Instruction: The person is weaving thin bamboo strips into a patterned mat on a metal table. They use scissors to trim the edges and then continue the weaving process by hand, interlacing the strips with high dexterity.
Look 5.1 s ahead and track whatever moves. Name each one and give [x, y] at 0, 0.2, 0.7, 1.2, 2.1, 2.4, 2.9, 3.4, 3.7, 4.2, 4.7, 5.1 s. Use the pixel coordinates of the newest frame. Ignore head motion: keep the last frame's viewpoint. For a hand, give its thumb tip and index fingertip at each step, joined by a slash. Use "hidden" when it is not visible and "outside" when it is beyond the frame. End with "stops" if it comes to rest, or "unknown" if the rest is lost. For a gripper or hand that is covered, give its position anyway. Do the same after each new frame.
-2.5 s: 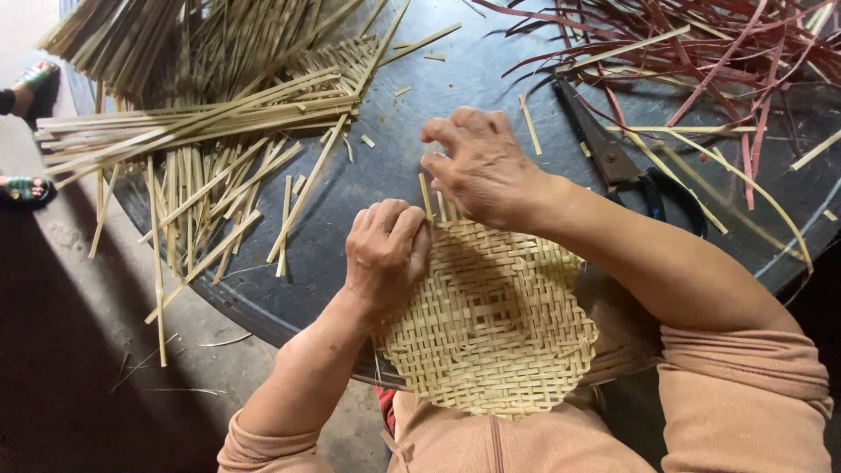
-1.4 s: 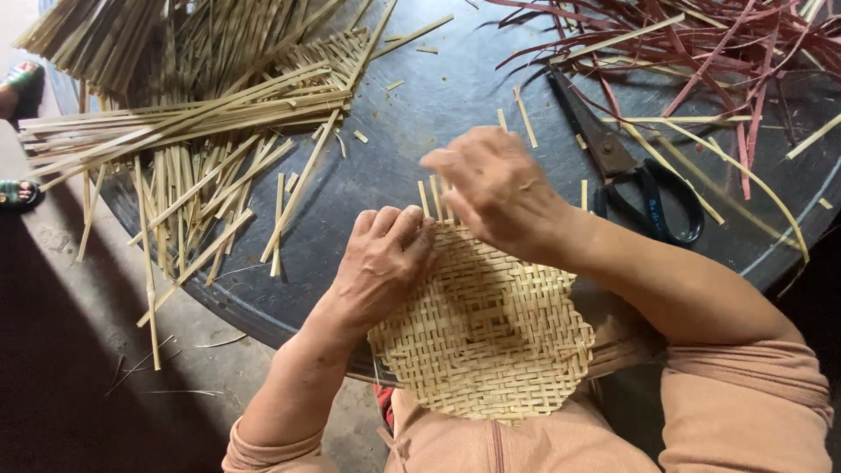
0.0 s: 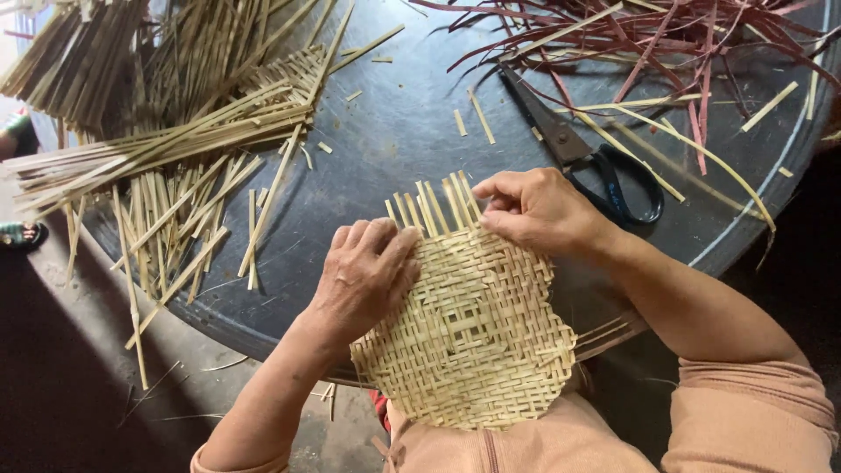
left hand: [412, 262]/[415, 236] [416, 260]/[419, 241] [423, 259]/[415, 249] [458, 241]/[452, 260] [454, 242]/[436, 260] [442, 227]/[442, 250] [428, 205]/[441, 188] [450, 240]/[456, 235] [452, 250]/[458, 245] [424, 210]/[414, 176] [441, 247]/[439, 249] [443, 253]/[439, 257]
right hand: [487, 220]/[472, 202] [477, 214]/[472, 216] [480, 217]/[474, 220] [476, 212]/[474, 220] [472, 218]/[485, 227] [463, 222]/[458, 222] [470, 219]/[460, 221] [464, 214]/[458, 222] [467, 207]/[467, 222] [463, 219]/[471, 225] [470, 236]/[476, 232] [473, 237]/[472, 232]

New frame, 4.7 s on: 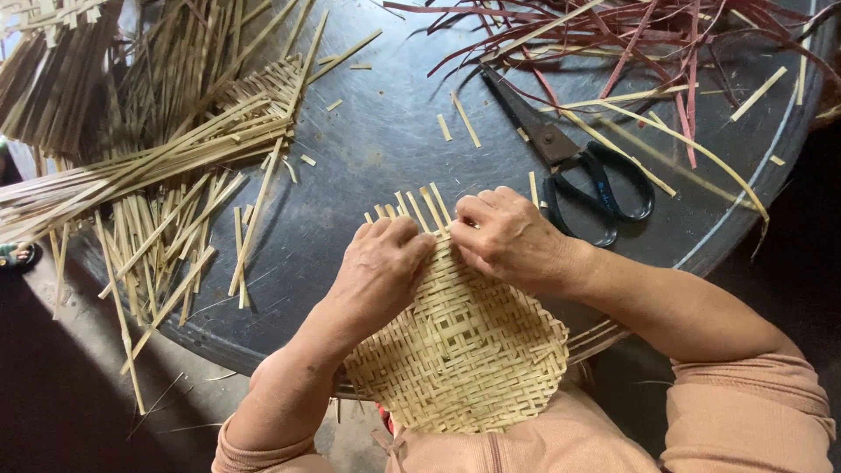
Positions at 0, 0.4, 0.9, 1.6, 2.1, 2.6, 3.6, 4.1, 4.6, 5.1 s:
small round woven bamboo mat: [456, 331] [460, 336] [457, 318] [445, 281] stops
long curved bamboo strip: [696, 147] [696, 147] [684, 141] [736, 124] hidden hidden hidden hidden hidden hidden
short thin bamboo strip: [535, 194] [535, 194] [535, 194] [535, 194] [542, 221] [436, 185] [415, 188] [420, 193] [422, 203] [418, 205]
left hand: [429, 251]/[427, 253] [432, 258]/[428, 261] [426, 250]/[424, 240] [417, 206]/[422, 194] [340, 169]/[340, 157] [412, 209]/[411, 177] [390, 197]/[393, 202] [404, 207]/[411, 204] [428, 225]/[434, 201] [417, 217]/[425, 195]
right hand: [459, 239]/[464, 235] [461, 240]/[459, 235] [643, 176]/[646, 160] [652, 154]/[657, 150] [532, 210]/[538, 185] [440, 154]/[443, 156] [443, 171]/[445, 182] [445, 186]/[445, 193] [437, 185]/[442, 202] [426, 194]/[415, 196]

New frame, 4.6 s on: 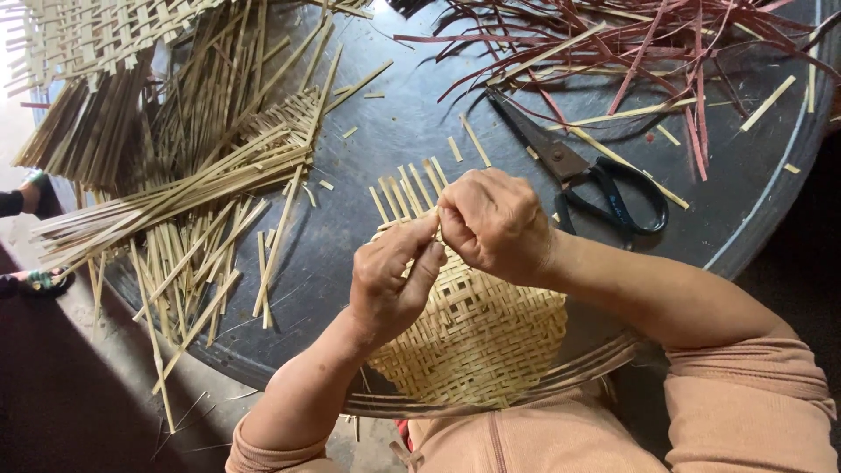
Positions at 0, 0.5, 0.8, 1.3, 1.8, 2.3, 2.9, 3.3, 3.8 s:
short thin bamboo strip: [436, 221] [432, 222] [436, 216] [438, 227] [437, 237] [439, 241] [440, 248] stops
left hand: [442, 240]/[448, 217] [432, 233]/[439, 212] [423, 230]/[434, 222] [414, 227]/[433, 223] [432, 237]/[429, 226] [430, 234]/[428, 232] [433, 240]/[435, 242] [435, 246]/[436, 252] [434, 245]/[435, 251]
right hand: [451, 201]/[456, 218] [440, 210]/[430, 213] [453, 214]/[451, 225] [456, 226]/[445, 226] [449, 238]/[439, 241] [449, 239]/[442, 242] [448, 248]/[445, 248] [447, 257]/[444, 257] [445, 252]/[441, 255]

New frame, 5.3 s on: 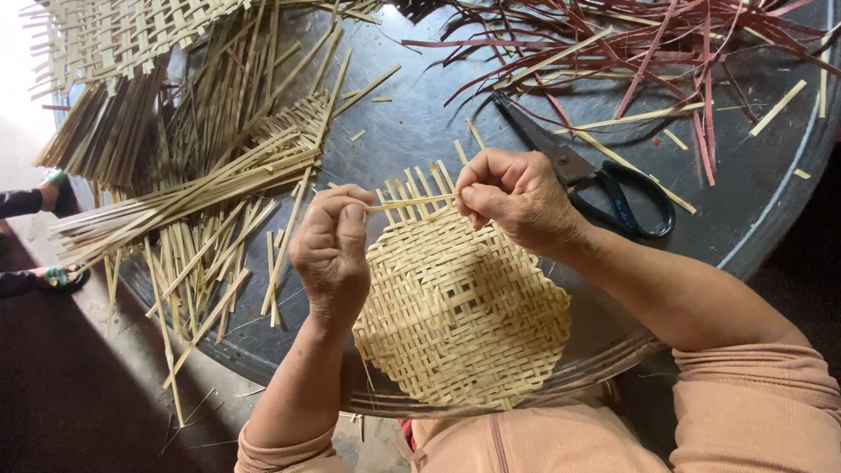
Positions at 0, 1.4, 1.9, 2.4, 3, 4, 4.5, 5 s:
short thin bamboo strip: [413, 201] [420, 207] [434, 214] hidden hidden [482, 150] [483, 154] [499, 159]
short straight bamboo strip: [271, 277] [271, 277] [271, 277] [271, 277] [271, 277] [271, 277] [279, 261] [438, 225]
long straight bamboo strip: [304, 181] [304, 181] [304, 181] [304, 181] [301, 178] [282, 198] stops
left hand: [353, 200]/[368, 211] [394, 206]/[399, 210] [415, 213]/[416, 219] [269, 197]/[271, 199] [303, 245]/[305, 237] [248, 263]/[249, 269] [279, 285]/[280, 298] [412, 244]/[417, 244]
right hand: [462, 192]/[457, 195] [446, 189]/[436, 195] [449, 202]/[454, 213] [491, 147]/[482, 151] [489, 147]/[491, 147] [496, 153]/[485, 139] [486, 154]/[480, 149] [462, 203]/[454, 205]

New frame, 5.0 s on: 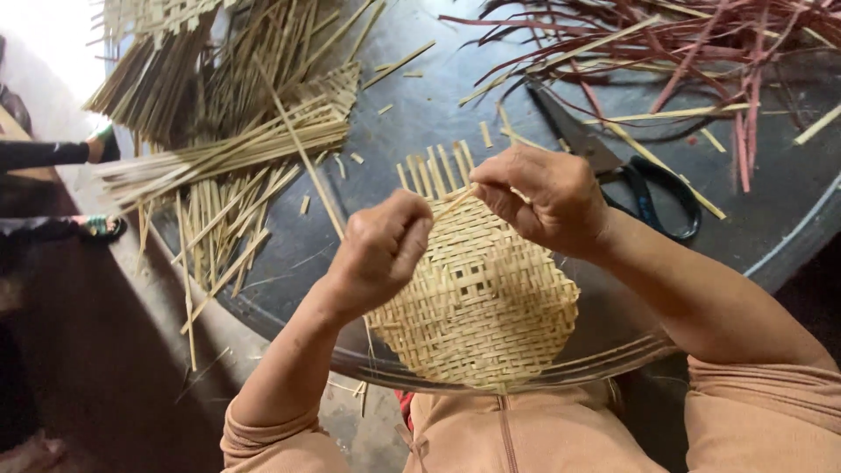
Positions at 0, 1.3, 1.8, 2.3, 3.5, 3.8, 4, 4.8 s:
short straight bamboo strip: [453, 202] [449, 185] [484, 141] [512, 104] hidden hidden hidden hidden
long straight bamboo strip: [307, 164] [307, 164] [307, 164] [300, 175] [356, 173] [366, 161] [377, 163] [367, 170]
left hand: [426, 220]/[431, 221] [416, 186]/[417, 196] [376, 166]/[382, 176] [328, 201]/[310, 204] [469, 159]/[469, 158] [477, 151]/[485, 144] [484, 160]/[493, 151] [454, 138]/[463, 133]
right hand: [480, 182]/[471, 184] [478, 170]/[477, 177] [504, 150]/[494, 153] [542, 115]/[533, 108] [521, 130]/[514, 138] [523, 126]/[524, 142] [530, 125]/[529, 137] [560, 108]/[553, 109]

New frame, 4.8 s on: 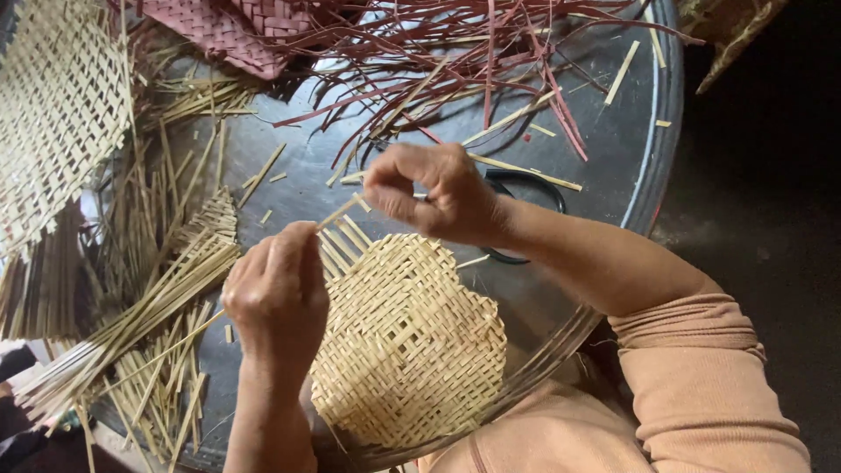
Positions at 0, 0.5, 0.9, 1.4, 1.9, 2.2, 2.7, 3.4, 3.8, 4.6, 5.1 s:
long straight bamboo strip: [230, 306] [160, 282] hidden hidden hidden hidden hidden hidden hidden hidden hidden
short wide bamboo strip: [622, 72] [630, 66] [622, 90] [414, 222] [346, 218] [364, 224] [387, 248] [384, 242] [383, 235] [403, 274] [393, 267]
left hand: [306, 237]/[311, 230] [200, 236]/[205, 224] [217, 240]/[210, 227] [373, 241]/[368, 215] [309, 224]/[318, 227] [324, 232]/[332, 235] [372, 267]/[382, 256] [395, 270]/[395, 248] [360, 253]/[373, 232] [401, 277]/[403, 277] [380, 261]/[383, 261]
right hand: [366, 186]/[360, 191] [598, 103]/[611, 84] [650, 103]/[650, 92] [442, 227]/[423, 235] [387, 194]/[384, 201] [390, 207]/[390, 217] [393, 230]/[402, 248] [385, 240]/[386, 247] [393, 227]/[385, 245] [400, 266]/[402, 277] [397, 263]/[401, 272]

